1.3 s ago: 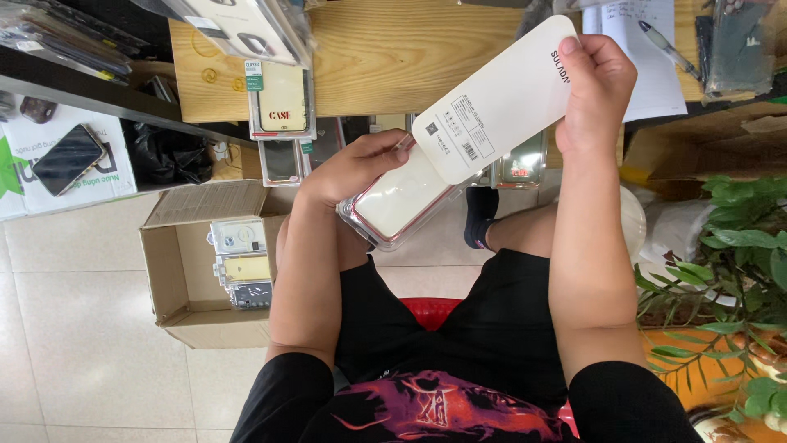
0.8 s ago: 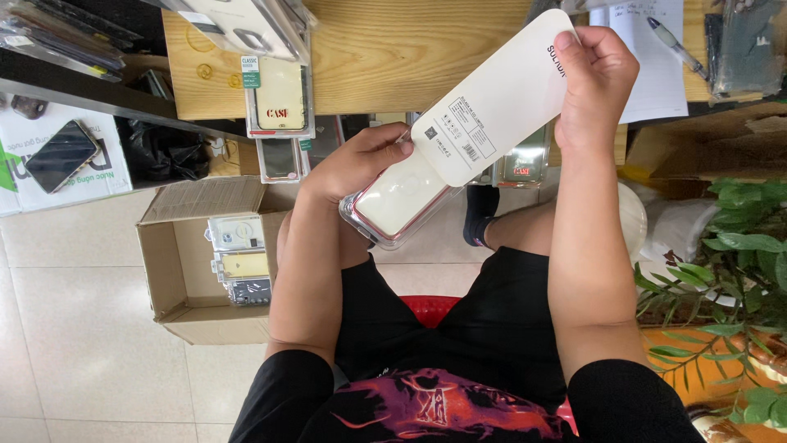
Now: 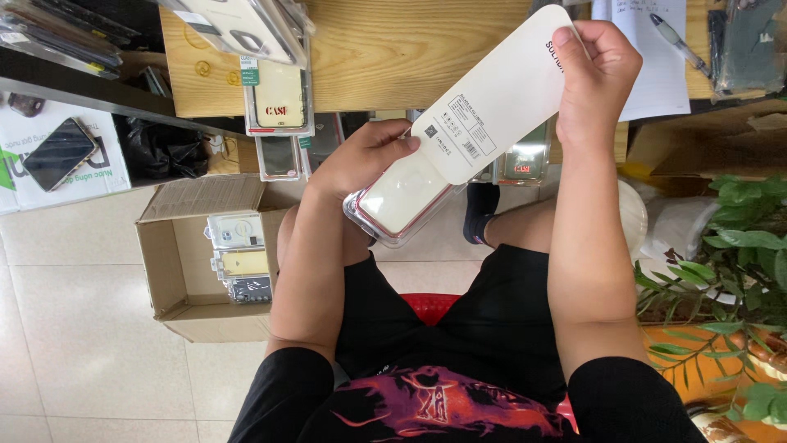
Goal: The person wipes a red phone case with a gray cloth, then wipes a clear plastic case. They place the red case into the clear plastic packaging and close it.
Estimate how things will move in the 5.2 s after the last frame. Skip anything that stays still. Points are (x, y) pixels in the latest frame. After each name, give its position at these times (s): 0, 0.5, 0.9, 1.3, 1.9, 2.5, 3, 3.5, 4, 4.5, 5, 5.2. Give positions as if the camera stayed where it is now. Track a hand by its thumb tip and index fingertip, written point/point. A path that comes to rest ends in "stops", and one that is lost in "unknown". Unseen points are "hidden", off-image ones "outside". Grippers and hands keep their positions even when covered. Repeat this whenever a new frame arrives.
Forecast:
white SULADA backing card: (492, 95) (489, 96) (491, 96) (483, 101) (465, 111) (456, 95) (436, 102) (431, 103) (431, 93) (438, 86) (425, 80) (422, 83)
clear plastic package with red phone case: (412, 183) (411, 184) (412, 187) (409, 188) (406, 189) (385, 160) hidden hidden hidden hidden hidden hidden
left hand: (418, 141)/(424, 151) (418, 145)/(418, 159) (421, 147)/(426, 159) (413, 155)/(416, 158) (415, 138)/(426, 141) (356, 89)/(407, 81) (340, 92)/(389, 84) (338, 104)/(379, 80) (332, 97)/(376, 68) (381, 121)/(360, 57) (376, 125)/(358, 76) (365, 130)/(353, 85)
right hand: (557, 30)/(562, 36) (556, 31)/(562, 33) (558, 31)/(562, 32) (528, 47)/(543, 27) (498, 66)/(510, 43) (505, 54)/(527, 35) (473, 69)/(505, 37) (488, 64)/(509, 70) (493, 61)/(513, 66) (502, 54)/(520, 63) (494, 63)/(515, 38) (489, 67)/(521, 33)

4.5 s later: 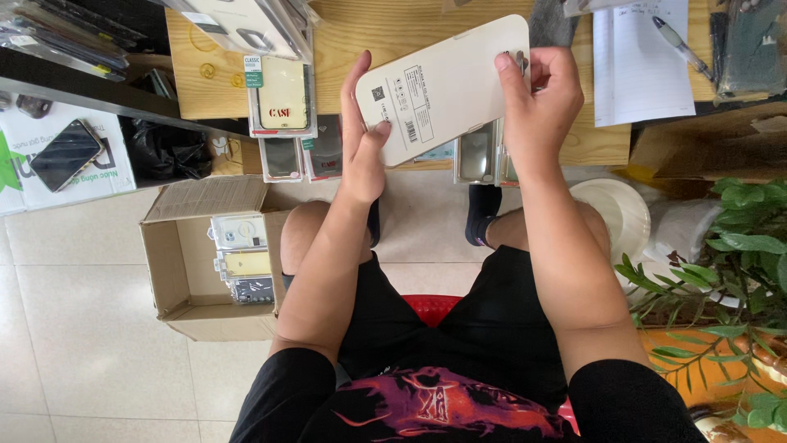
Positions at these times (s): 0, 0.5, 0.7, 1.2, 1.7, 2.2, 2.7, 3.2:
white SULADA backing card: (441, 90) (428, 83) (425, 86) (418, 91) (433, 128) hidden hidden hidden
clear plastic package with red phone case: hidden hidden hidden hidden (420, 120) (430, 120) (430, 140) (422, 135)
left hand: (385, 124)/(364, 61) (379, 128)/(362, 80) (369, 133)/(357, 89) (366, 101)/(354, 82) (393, 125)/(462, 113) (428, 128)/(403, 100) (430, 148)/(415, 87) (424, 140)/(402, 68)
right hand: (505, 58)/(523, 67) (497, 67)/(518, 42) (492, 71)/(524, 37) (509, 79)/(511, 50) (509, 76)/(507, 59) (500, 67)/(469, 75) (480, 83)/(468, 82) (470, 95)/(455, 86)

